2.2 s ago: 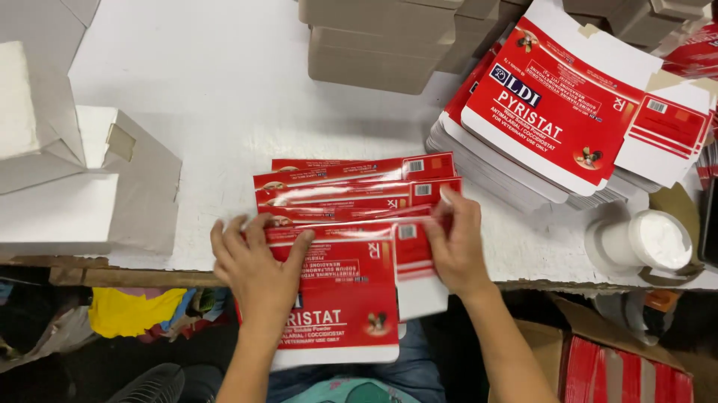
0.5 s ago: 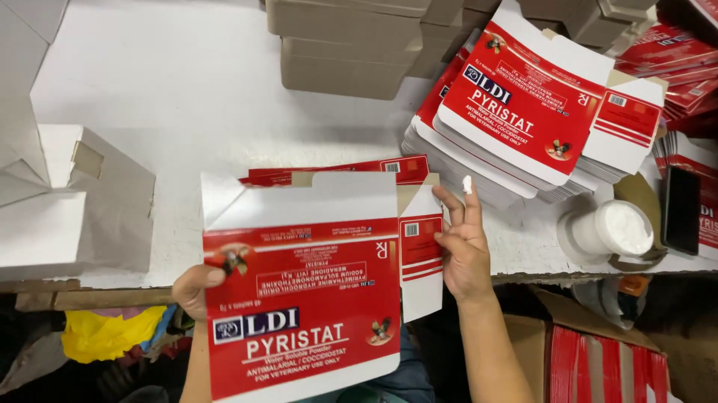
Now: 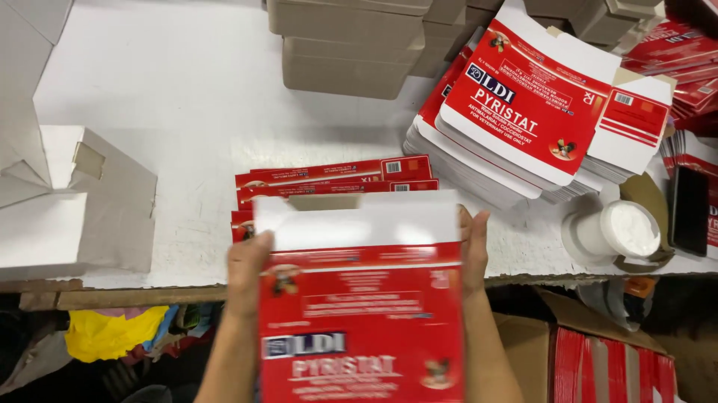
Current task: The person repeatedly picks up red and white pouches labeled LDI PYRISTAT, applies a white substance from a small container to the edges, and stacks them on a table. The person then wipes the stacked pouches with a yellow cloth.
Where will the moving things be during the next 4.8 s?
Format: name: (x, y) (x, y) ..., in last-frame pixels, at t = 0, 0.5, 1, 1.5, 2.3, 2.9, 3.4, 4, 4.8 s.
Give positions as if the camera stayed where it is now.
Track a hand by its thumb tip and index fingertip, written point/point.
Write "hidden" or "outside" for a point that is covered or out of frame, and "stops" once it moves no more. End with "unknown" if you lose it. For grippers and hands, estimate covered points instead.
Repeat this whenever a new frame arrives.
red and white PYRISTAT carton: (359, 308) (346, 271) (343, 271) (337, 273) (341, 290) (335, 280) (337, 303) (331, 261) hidden
red and white PYRISTAT carton: (545, 96) (545, 96) (545, 96) (545, 96) (545, 96) (545, 96) (545, 96) (551, 82) (327, 268)
left hand: (261, 246)/(272, 261) (310, 261)/(263, 218) (309, 259)/(252, 222) (307, 261)/(250, 231) (274, 233)/(271, 239) (322, 255)/(257, 203) (305, 243)/(272, 227) (330, 244)/(311, 215) (236, 234)/(262, 224)
right hand: (482, 214)/(438, 210) (431, 228)/(461, 184) (332, 257)/(325, 212) (343, 246)/(346, 211) (419, 208)/(425, 178) (400, 247)/(393, 223) (437, 218)/(434, 199) (499, 151)/(537, 92) (453, 232)/(494, 166)

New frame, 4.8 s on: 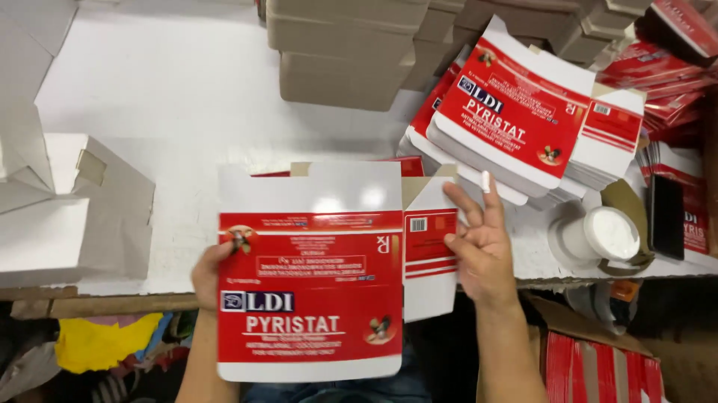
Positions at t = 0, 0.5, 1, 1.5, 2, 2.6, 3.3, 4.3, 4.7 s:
red and white PYRISTAT carton: (328, 271) (370, 307) (342, 271) (322, 271) (326, 268) (336, 279) (325, 280) (313, 285) (354, 297)
left hand: (237, 239)/(262, 230) (279, 246)/(292, 253) (304, 281)/(259, 225) (292, 280)/(236, 224) (295, 280)/(245, 223) (311, 282)/(249, 231) (305, 279)/(250, 233) (281, 267)/(245, 246) (301, 251)/(301, 230)
right hand: (449, 237)/(488, 174) (474, 232)/(437, 213) (430, 243)/(469, 195) (586, 260)/(618, 246) (601, 267)/(634, 249) (424, 241)/(435, 207) (278, 254)/(267, 217) (392, 236)/(419, 205) (455, 223)/(504, 182)

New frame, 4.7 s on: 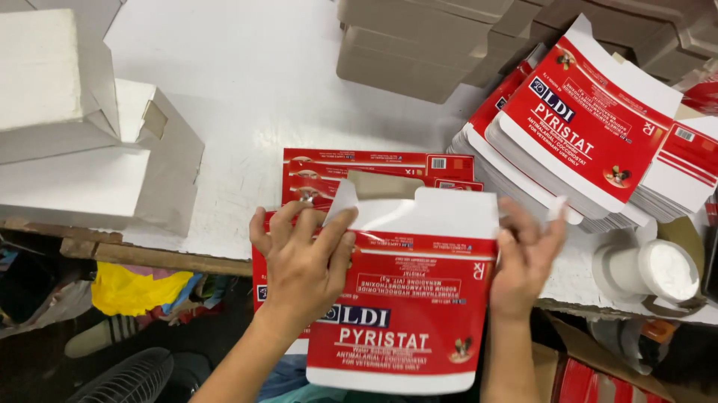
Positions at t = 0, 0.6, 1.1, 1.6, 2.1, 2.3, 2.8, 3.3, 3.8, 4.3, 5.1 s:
red and white PYRISTAT carton: (402, 291) (370, 278) (387, 282) (368, 290) (366, 275) (366, 275) hidden hidden hidden hidden hidden
red and white PYRISTAT carton: (604, 119) (604, 119) (604, 119) (604, 119) (604, 119) (600, 117) (401, 260) (340, 278) (368, 274) (369, 264) (367, 267)
left hand: (351, 235)/(352, 214) (361, 246)/(305, 191) (365, 260)/(298, 201) (342, 242)/(270, 197) (371, 243)/(370, 218) (358, 254)/(368, 240) (317, 216)/(334, 219) (231, 227)/(263, 233) (303, 237)/(279, 196) (336, 253)/(297, 207) (334, 250)/(282, 206)
right hand: (505, 230)/(565, 195) (403, 228)/(418, 201) (517, 238)/(533, 204) (448, 227)/(508, 198) (540, 171)/(604, 131) (551, 175)/(580, 133) (512, 235)/(547, 191) (466, 252)/(507, 191) (471, 251)/(511, 195) (467, 240)/(495, 215) (400, 224)/(410, 180)

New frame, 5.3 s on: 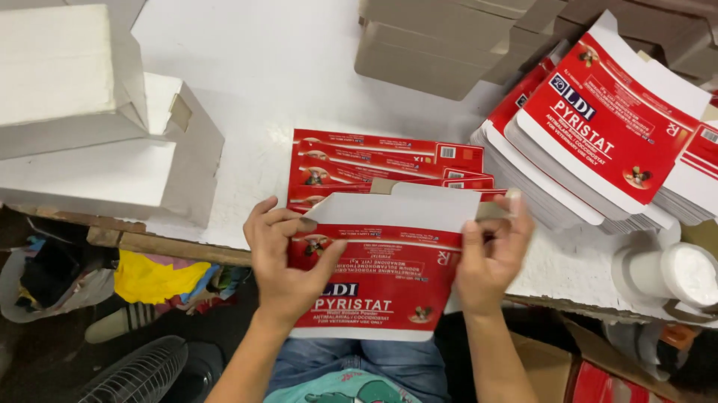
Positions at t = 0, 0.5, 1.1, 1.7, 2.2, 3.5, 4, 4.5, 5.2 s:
red and white PYRISTAT carton: (384, 264) (407, 287) (386, 284) (402, 302) (385, 276) hidden hidden hidden hidden
red and white PYRISTAT carton: (622, 119) (622, 119) (622, 119) (622, 119) (622, 119) (335, 258) (393, 279) (360, 276) (368, 256)
left hand: (340, 244)/(302, 225) (361, 236)/(361, 226) (372, 244)/(319, 193) (381, 249)/(350, 200) (373, 246)/(323, 172) (229, 239)/(255, 237) (308, 233)/(324, 246) (264, 226)/(292, 227) (346, 256)/(293, 194)
right hand: (466, 229)/(515, 197) (498, 241)/(532, 210) (429, 249)/(434, 230) (522, 245)/(527, 200) (465, 214)/(510, 179) (466, 261)/(496, 201) (537, 263)/(510, 199) (488, 252)/(447, 238) (585, 272)/(659, 251)

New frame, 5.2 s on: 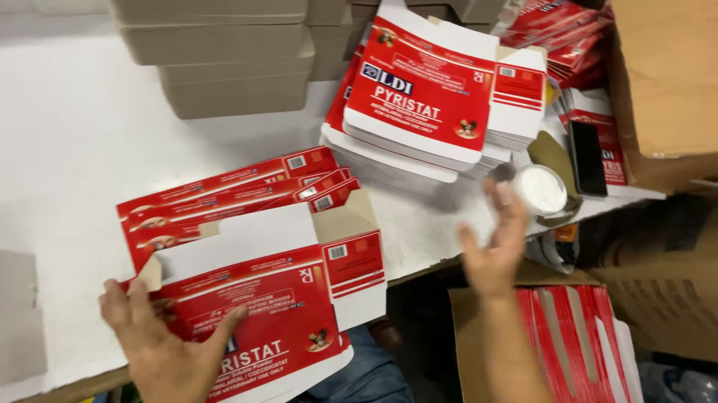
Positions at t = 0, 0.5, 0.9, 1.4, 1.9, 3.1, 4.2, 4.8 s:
red and white PYRISTAT carton: (264, 297) (267, 295) (268, 293) (286, 305) (281, 298) (306, 328) (289, 314) (290, 325)
left hand: (242, 308)/(148, 271) (234, 308)/(146, 268) (232, 309)/(147, 267) (254, 312)/(174, 278) (262, 306)/(184, 275) (225, 308)/(205, 266) (281, 297)/(180, 267) (257, 292)/(199, 291)
right hand: (460, 223)/(502, 184) (523, 207)/(549, 189) (532, 223)/(546, 201) (385, 248)/(397, 205) (372, 240)/(380, 211) (398, 214)/(434, 156) (386, 248)/(411, 215) (376, 239)/(376, 216)

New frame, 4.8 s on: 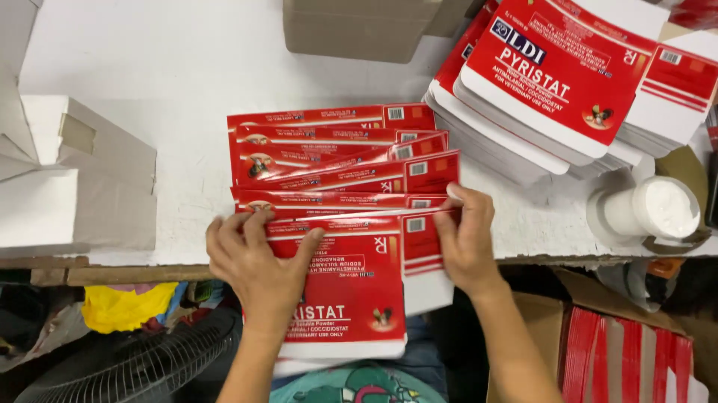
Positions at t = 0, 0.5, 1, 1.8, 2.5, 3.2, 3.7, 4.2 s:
red and white PYRISTAT carton: (348, 278) (351, 247) (349, 241) hidden hidden hidden hidden hidden
red and white PYRISTAT carton: (574, 65) (574, 65) (618, 46) (326, 274) (358, 250) (361, 251) (360, 252) (376, 273)
left hand: (325, 238)/(275, 223) (358, 216)/(306, 163) (373, 233)/(368, 205) (224, 264)/(224, 248) (285, 223)/(254, 192) (323, 241)/(264, 201) (325, 243)/(267, 205) (295, 233)/(293, 187)
right hand: (451, 218)/(455, 194) (443, 175)/(508, 146) (616, 102)/(652, 65) (460, 219)/(495, 164) (456, 212)/(494, 158) (369, 232)/(369, 183) (366, 225)/(367, 190) (488, 189)/(551, 135)

